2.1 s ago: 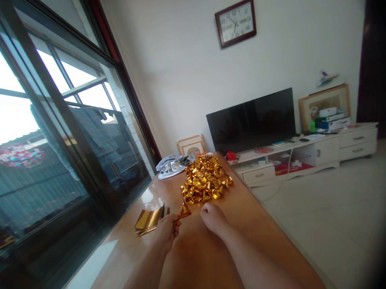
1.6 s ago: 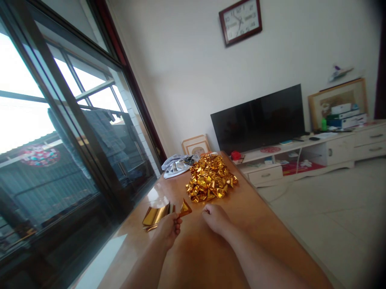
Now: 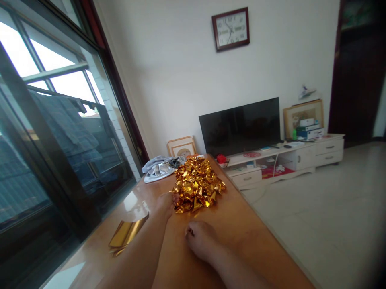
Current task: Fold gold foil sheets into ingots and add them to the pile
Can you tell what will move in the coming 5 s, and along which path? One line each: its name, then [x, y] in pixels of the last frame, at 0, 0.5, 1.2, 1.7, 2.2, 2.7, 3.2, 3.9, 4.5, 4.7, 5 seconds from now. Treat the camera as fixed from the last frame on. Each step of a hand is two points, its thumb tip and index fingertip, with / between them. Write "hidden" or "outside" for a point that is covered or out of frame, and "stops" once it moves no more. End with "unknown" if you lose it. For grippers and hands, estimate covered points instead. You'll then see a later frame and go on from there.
gold foil sheet with white back: [127, 233] [127, 233] [127, 233] [120, 235] [122, 234] [121, 234] [121, 233] [117, 230] [136, 226] [147, 232] [159, 246]
right hand: [191, 234]/[189, 237] [190, 234]/[189, 237] [191, 237]/[192, 242] [192, 238]/[191, 242] [191, 239]/[191, 243] [191, 239]/[191, 243] [191, 239]/[191, 243] [191, 240]/[191, 244] [188, 236]/[189, 242] [182, 229]/[183, 231] [178, 233]/[180, 222]

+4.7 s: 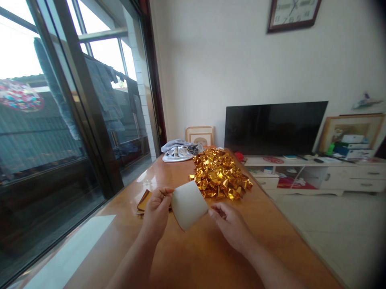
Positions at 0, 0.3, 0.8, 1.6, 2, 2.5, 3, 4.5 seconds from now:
gold foil sheet with white back: [189, 205] [198, 221] [208, 229] [211, 222] [212, 221] stops
left hand: [172, 195]/[172, 193] [182, 202]/[183, 201] [188, 212]/[192, 209] [206, 249]/[208, 238] [203, 241]/[209, 243] [202, 238]/[206, 240] [202, 239]/[206, 240] [200, 239]/[203, 237]
right hand: [212, 212]/[211, 213] [210, 214]/[208, 205] [219, 224]/[217, 217] [221, 221]/[219, 218] [224, 216]/[222, 218] [217, 221]/[214, 215] [217, 223]/[213, 216] [216, 216]/[213, 217]

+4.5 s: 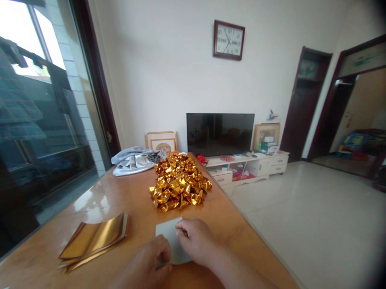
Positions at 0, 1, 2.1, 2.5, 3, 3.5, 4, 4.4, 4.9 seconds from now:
left hand: [161, 268]/[165, 264] [165, 264]/[164, 266] [164, 262]/[165, 263] [164, 264]/[164, 263] [164, 265]/[164, 266] [164, 261]/[165, 265] [164, 264]/[164, 266] [166, 260]/[166, 267] [164, 260]/[164, 267]
right hand: [179, 233]/[176, 235] [179, 234]/[176, 234] [180, 233]/[177, 235] [180, 235]/[177, 237] [179, 239]/[177, 243] [180, 241]/[177, 244] [181, 248]/[179, 252] [183, 257]/[178, 260] [181, 274]/[181, 261]

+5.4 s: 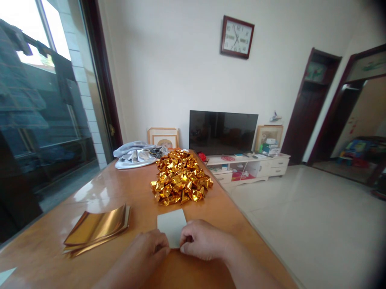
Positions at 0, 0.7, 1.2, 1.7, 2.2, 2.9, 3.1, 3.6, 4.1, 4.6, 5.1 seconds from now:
left hand: [165, 250]/[164, 257] [162, 249]/[160, 257] [165, 247]/[157, 257] [165, 246]/[157, 257] [165, 245]/[157, 254] [165, 246]/[156, 255] [164, 246]/[156, 256] [161, 246]/[154, 256] [161, 250]/[154, 258] [161, 251]/[154, 259] [161, 252]/[157, 260]
right hand: [186, 251]/[181, 252] [187, 243]/[187, 247] [186, 243]/[188, 247] [188, 243]/[189, 247] [188, 243]/[187, 246] [187, 242]/[189, 246] [187, 242]/[189, 247] [187, 240]/[191, 244] [188, 242]/[192, 244] stops

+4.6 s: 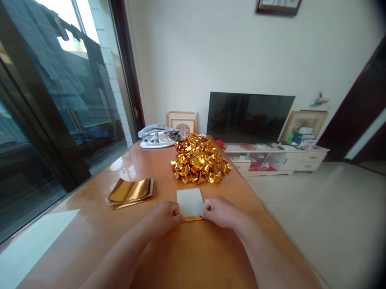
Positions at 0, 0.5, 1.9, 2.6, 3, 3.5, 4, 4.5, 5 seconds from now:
left hand: [180, 217]/[174, 222] [180, 219]/[176, 223] [181, 220]/[184, 217] [184, 220]/[198, 222] [183, 220]/[196, 225] [181, 220]/[195, 222] stops
right hand: [203, 216]/[207, 217] [203, 217]/[207, 219] [203, 216]/[207, 217] [204, 216]/[208, 216] [209, 215]/[214, 218] [211, 209]/[212, 216] [207, 230]/[197, 222] [220, 228]/[208, 216] [207, 232]/[197, 224]

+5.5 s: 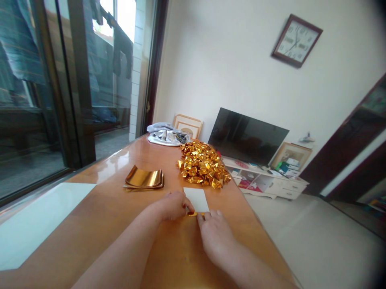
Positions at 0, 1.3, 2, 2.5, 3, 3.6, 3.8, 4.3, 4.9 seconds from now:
left hand: [183, 212]/[194, 215] [186, 214]/[194, 214] [182, 216]/[192, 213] [184, 215]/[192, 213] [187, 215]/[191, 212] [183, 211]/[190, 210] stops
right hand: [205, 225]/[199, 218] [197, 229]/[191, 223] [197, 230]/[191, 225] [199, 231]/[188, 222] [200, 228]/[189, 220] [219, 223]/[210, 221] [220, 221]/[212, 221] [210, 207]/[208, 209] [212, 214]/[208, 212]

